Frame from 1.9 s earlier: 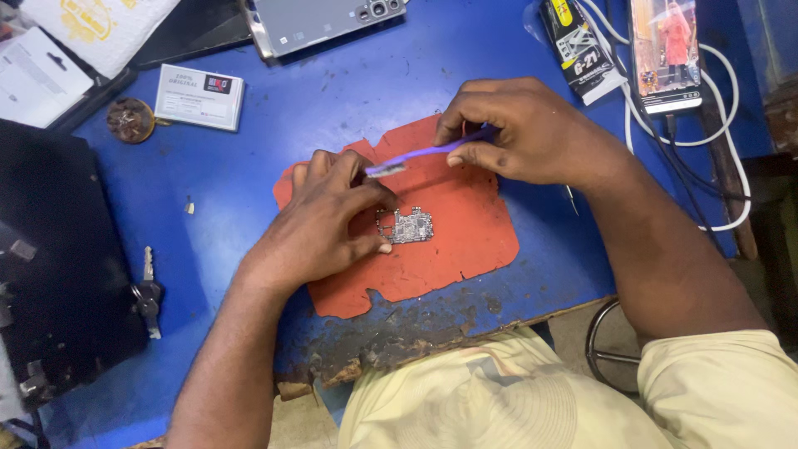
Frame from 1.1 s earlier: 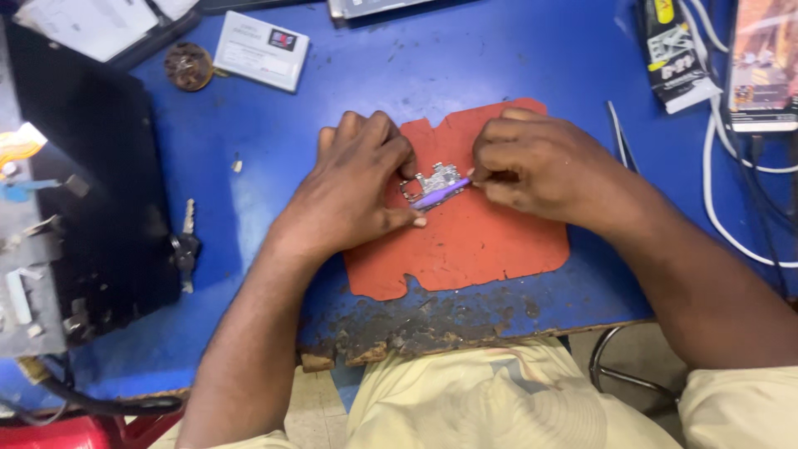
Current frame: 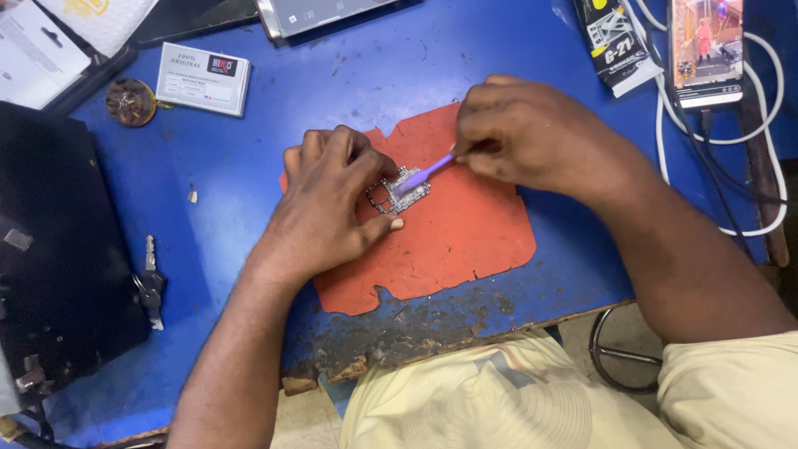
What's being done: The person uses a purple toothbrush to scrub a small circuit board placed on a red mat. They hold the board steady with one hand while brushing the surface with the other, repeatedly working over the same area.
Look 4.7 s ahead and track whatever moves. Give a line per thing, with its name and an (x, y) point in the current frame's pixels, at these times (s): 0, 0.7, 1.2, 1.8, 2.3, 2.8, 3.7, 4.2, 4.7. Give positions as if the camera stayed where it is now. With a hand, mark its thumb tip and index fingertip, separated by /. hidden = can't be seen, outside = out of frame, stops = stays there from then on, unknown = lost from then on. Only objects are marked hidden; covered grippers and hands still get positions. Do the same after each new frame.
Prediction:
purple toothbrush: (444, 162) (454, 154) (429, 178) (420, 183) (446, 159) (440, 168) (432, 183) (447, 169) (451, 166)
right hand: (471, 163)/(466, 153) (481, 158)/(477, 143) (461, 187)/(455, 172) (456, 192)/(449, 180) (480, 166)/(465, 152) (477, 173)/(458, 161) (472, 195)/(456, 179) (487, 176)/(465, 163) (490, 171)/(466, 156)

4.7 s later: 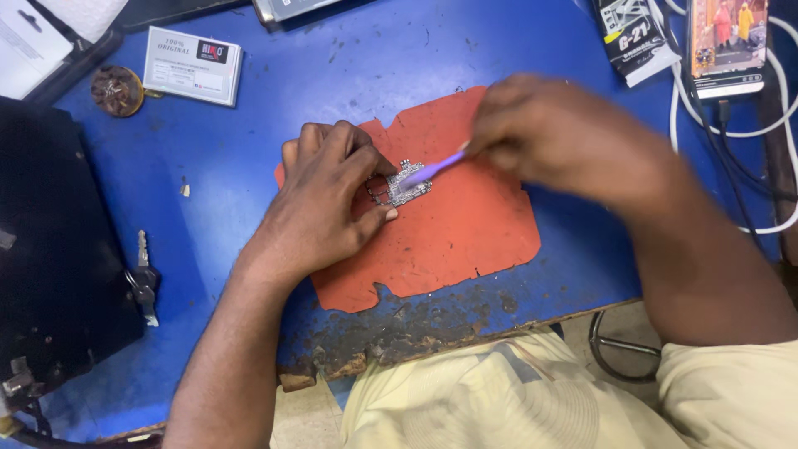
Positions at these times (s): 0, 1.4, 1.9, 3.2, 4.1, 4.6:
purple toothbrush: (454, 158) (464, 142) (470, 149) (451, 154) (439, 173) (432, 179)
left hand: (393, 218)/(388, 173) (390, 219)/(386, 173) (385, 219)/(377, 173) (381, 219)/(379, 169) (358, 202)/(382, 174) (359, 190)/(379, 175)
right hand: (495, 163)/(470, 148) (483, 149)/(476, 128) (491, 152)/(479, 133) (482, 158)/(471, 145) (473, 178)/(462, 165) (461, 187)/(450, 171)

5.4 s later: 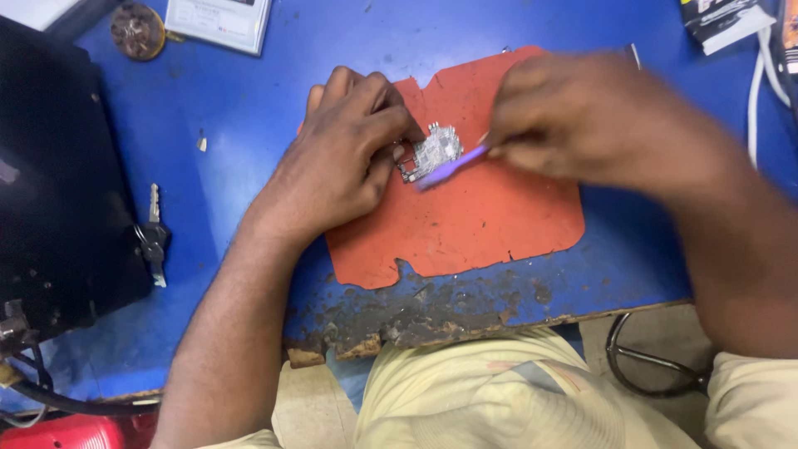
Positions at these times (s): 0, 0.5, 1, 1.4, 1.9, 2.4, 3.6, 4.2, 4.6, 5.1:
purple toothbrush: (474, 153) (454, 158) (497, 141) (474, 154) (476, 148) (469, 154) (451, 146) (468, 137) (468, 142) (470, 131)
right hand: (509, 161)/(500, 142) (490, 165)/(485, 149) (530, 147)/(517, 130) (505, 159)/(492, 138) (514, 153)/(508, 138) (507, 162)/(496, 144) (487, 160)/(480, 140) (504, 144)/(491, 125) (508, 149)/(499, 133) (503, 138)/(499, 124)

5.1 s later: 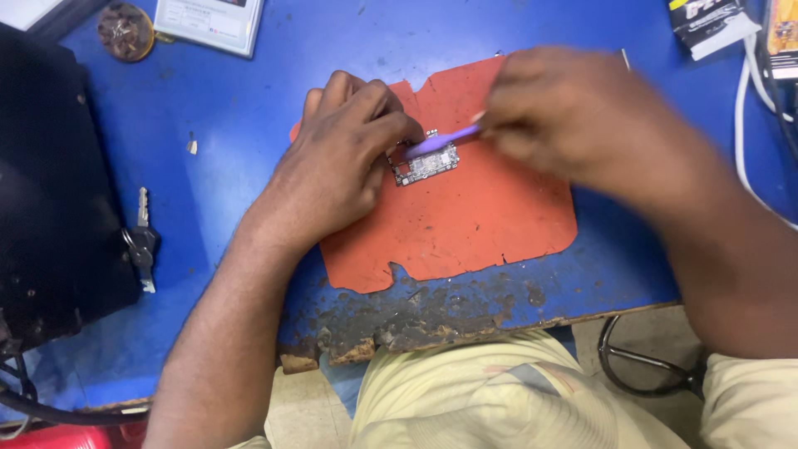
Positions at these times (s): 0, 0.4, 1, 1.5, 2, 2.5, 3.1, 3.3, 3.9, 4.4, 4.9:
purple toothbrush: (466, 132) (449, 144) (460, 134) (485, 126) (463, 137) (498, 120) (468, 142) (464, 138) (483, 125) (459, 145) (471, 132)
right hand: (500, 139)/(495, 125) (486, 154)/(478, 137) (497, 143)/(483, 128) (521, 133)/(512, 116) (499, 152)/(484, 133) (536, 123)/(525, 108) (507, 149)/(491, 133) (503, 145)/(490, 129) (518, 131)/(511, 115) (497, 156)/(480, 137) (506, 139)/(493, 123)

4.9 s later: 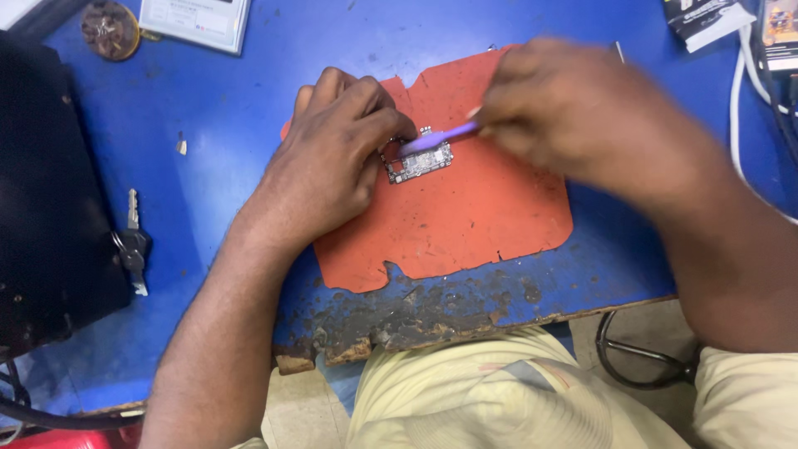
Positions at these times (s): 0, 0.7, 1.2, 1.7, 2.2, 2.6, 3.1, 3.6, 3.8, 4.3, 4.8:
purple toothbrush: (465, 128) (447, 143) (482, 120) (461, 138) (458, 138) (444, 153) (486, 121) (460, 142) (462, 139) (426, 111) (344, 68)
left hand: (374, 156)/(407, 136) (375, 151)/(409, 134) (371, 153)/(408, 134) (372, 156)/(408, 136) (376, 158)/(409, 138) (376, 153)/(410, 137) (368, 159)/(407, 138) (373, 155)/(408, 137) (370, 158)/(407, 140) (385, 100)/(400, 45) (340, 90)/(336, 64)
right hand: (500, 135)/(487, 120) (488, 157)/(474, 139) (516, 127)/(505, 108) (502, 148)/(484, 129) (495, 148)/(480, 127) (488, 169)/(477, 151) (520, 129)/(503, 105) (503, 152)/(482, 134) (502, 153)/(483, 132) (459, 132)/(436, 112) (516, 34)/(544, 4)

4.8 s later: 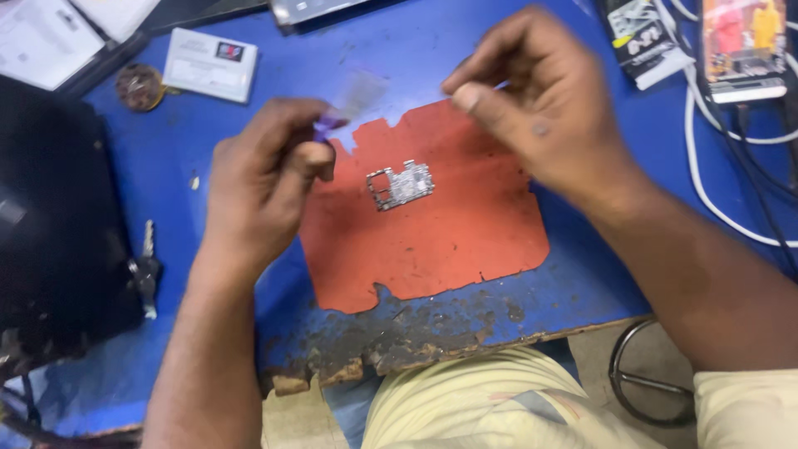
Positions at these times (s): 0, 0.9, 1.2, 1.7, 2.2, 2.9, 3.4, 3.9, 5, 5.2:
purple toothbrush: (327, 126) (347, 186) (345, 180) (333, 163) (334, 164) (345, 181) (337, 166) (352, 176) (375, 189) (340, 168)
small circuit board: (400, 186) (400, 186) (400, 186) (380, 169) (379, 173) (405, 187) (403, 184) (403, 184) (411, 192) (402, 189)
left hand: (323, 143)/(321, 123) (342, 186)/(342, 187) (348, 182)/(340, 179) (326, 168)/(320, 164) (325, 163)/(331, 163) (341, 178)/(341, 179) (338, 165)/(331, 169) (354, 180)/(350, 175) (359, 184)/(369, 184) (331, 172)/(339, 172)
right hand: (461, 95)/(480, 73) (453, 108)/(462, 97) (441, 120)/(447, 104) (447, 127)/(447, 113) (403, 210)/(375, 132) (438, 213)/(394, 162) (446, 193)/(402, 125) (437, 153)/(420, 146) (439, 173)/(392, 167) (441, 175)/(392, 166)

